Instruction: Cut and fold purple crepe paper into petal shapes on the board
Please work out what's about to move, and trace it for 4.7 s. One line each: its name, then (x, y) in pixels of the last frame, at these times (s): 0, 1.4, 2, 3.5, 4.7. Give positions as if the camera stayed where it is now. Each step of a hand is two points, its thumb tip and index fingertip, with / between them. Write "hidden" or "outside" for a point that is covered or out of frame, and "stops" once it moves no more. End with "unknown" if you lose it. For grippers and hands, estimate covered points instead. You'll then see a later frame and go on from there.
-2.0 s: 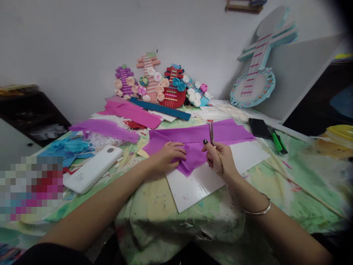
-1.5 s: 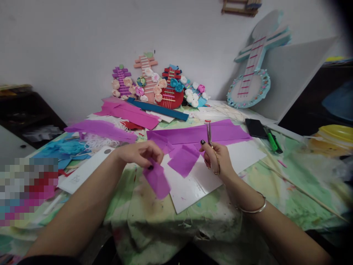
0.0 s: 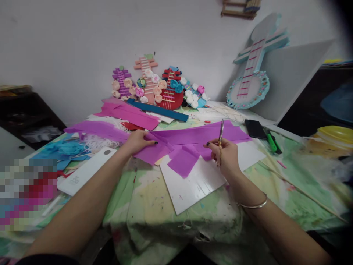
gold-handled scissors: (220, 142) (237, 142) (235, 148) stops
purple crepe paper square: (150, 150) (161, 151) (150, 151) (150, 148) (150, 148)
purple crepe paper square: (184, 161) (184, 161) (207, 151) (209, 153) (192, 152)
left hand: (159, 142)/(157, 141) (169, 140)/(168, 141) (154, 140)/(154, 139) (155, 218)/(138, 188) (185, 143)/(181, 134)
right hand: (206, 144)/(208, 145) (235, 142)/(238, 141) (213, 144)/(216, 145) (211, 148)/(208, 140) (203, 157)/(198, 144)

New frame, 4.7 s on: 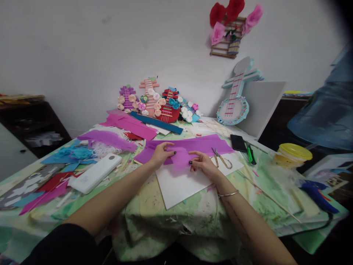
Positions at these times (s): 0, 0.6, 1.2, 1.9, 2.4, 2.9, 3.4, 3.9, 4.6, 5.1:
purple crepe paper square: (181, 159) (180, 164) (181, 167) stops
left hand: (177, 152)/(174, 145) (179, 174)/(185, 159) (175, 173)/(179, 175) (177, 171)/(179, 175) (176, 171)/(179, 173) (176, 171)/(178, 172) (176, 172)/(179, 173) (176, 172)/(180, 174) (179, 176)/(182, 179) (175, 179)/(180, 182)
right hand: (190, 164)/(187, 153) (189, 168)/(185, 164) (187, 173)/(184, 173) (185, 171)/(180, 175) (183, 173)/(181, 172) stops

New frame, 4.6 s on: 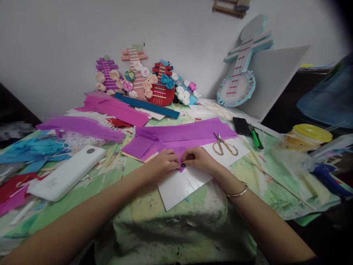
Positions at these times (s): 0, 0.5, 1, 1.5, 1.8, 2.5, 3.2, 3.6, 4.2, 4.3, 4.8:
left hand: (179, 169)/(182, 171) (175, 173)/(181, 175) (171, 169)/(183, 175) (174, 173)/(181, 177) (174, 170)/(183, 174) (179, 182)/(184, 178) (181, 183)/(186, 178) (183, 175)/(187, 170) (178, 180)/(183, 179) (177, 179)/(183, 177) (174, 170)/(180, 168)
right hand: (183, 164)/(181, 163) (183, 165)/(182, 163) (183, 165)/(182, 163) (183, 165)/(182, 163) (183, 165)/(182, 163) (184, 165)/(182, 163) (193, 159)/(189, 156) (187, 165)/(187, 161) (187, 165)/(188, 162) (187, 164)/(188, 161) (189, 167)/(181, 169)

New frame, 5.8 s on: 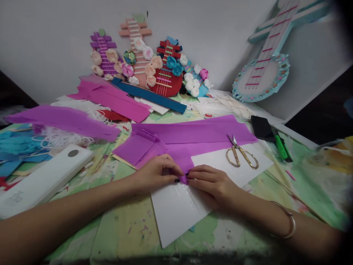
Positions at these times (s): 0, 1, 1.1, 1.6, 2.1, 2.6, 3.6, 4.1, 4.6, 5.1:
left hand: (177, 177)/(183, 177) (175, 173)/(181, 167) (176, 173)/(182, 166) (179, 177)/(185, 182) (181, 185)/(187, 187) (178, 178)/(183, 168) (178, 176)/(184, 178) (178, 174)/(183, 175) (179, 174)/(182, 175) (181, 178)/(186, 185)
right hand: (197, 187)/(185, 184) (198, 192)/(185, 187) stops

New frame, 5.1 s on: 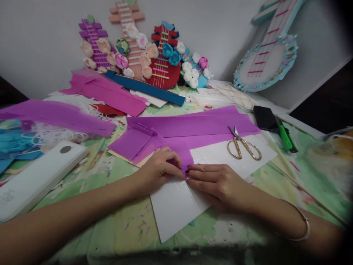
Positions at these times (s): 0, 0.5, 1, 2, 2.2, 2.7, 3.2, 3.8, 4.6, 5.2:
left hand: (180, 172)/(186, 179) (182, 178)/(184, 183) (179, 178)/(183, 181) (166, 176)/(169, 174) (171, 183)/(180, 174) (174, 193)/(187, 175) (169, 192)/(181, 175) (167, 182)/(171, 169) (181, 225)/(192, 179) (181, 226)/(194, 183)
right hand: (199, 188)/(185, 183) (201, 189)/(185, 184) (197, 188)/(182, 181) (196, 189)/(182, 181) (199, 187)/(186, 179) (198, 185)/(187, 176) (197, 187)/(189, 179) (196, 189)/(185, 179) (195, 162)/(194, 156) (198, 158)/(196, 154)

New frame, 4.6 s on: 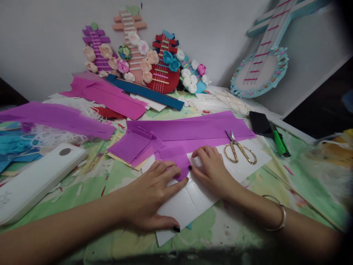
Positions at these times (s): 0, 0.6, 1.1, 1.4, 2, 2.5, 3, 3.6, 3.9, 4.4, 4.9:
purple crepe paper square: (176, 162) (178, 161) (181, 164) (184, 162) (181, 172) (182, 174) (180, 170) (179, 162) (180, 168) (179, 166) (180, 163)
left hand: (178, 228)/(189, 182) (178, 229)/(191, 186) (168, 198)/(178, 179) (170, 180)/(176, 157) (169, 177)/(178, 156) (175, 197)/(188, 185) (170, 183)/(178, 186) (170, 169)/(175, 170) (172, 173)/(177, 178) (174, 168)/(178, 172) (174, 165)/(179, 169)
right hand: (193, 165)/(192, 159) (195, 162)/(194, 157) (196, 168)/(193, 170) (202, 179)/(189, 174) (196, 187)/(185, 180) (198, 178)/(191, 179) (201, 182)/(190, 182) (198, 169)/(187, 169) (195, 176)/(188, 179) (193, 165)/(182, 167) (188, 165)/(181, 169)

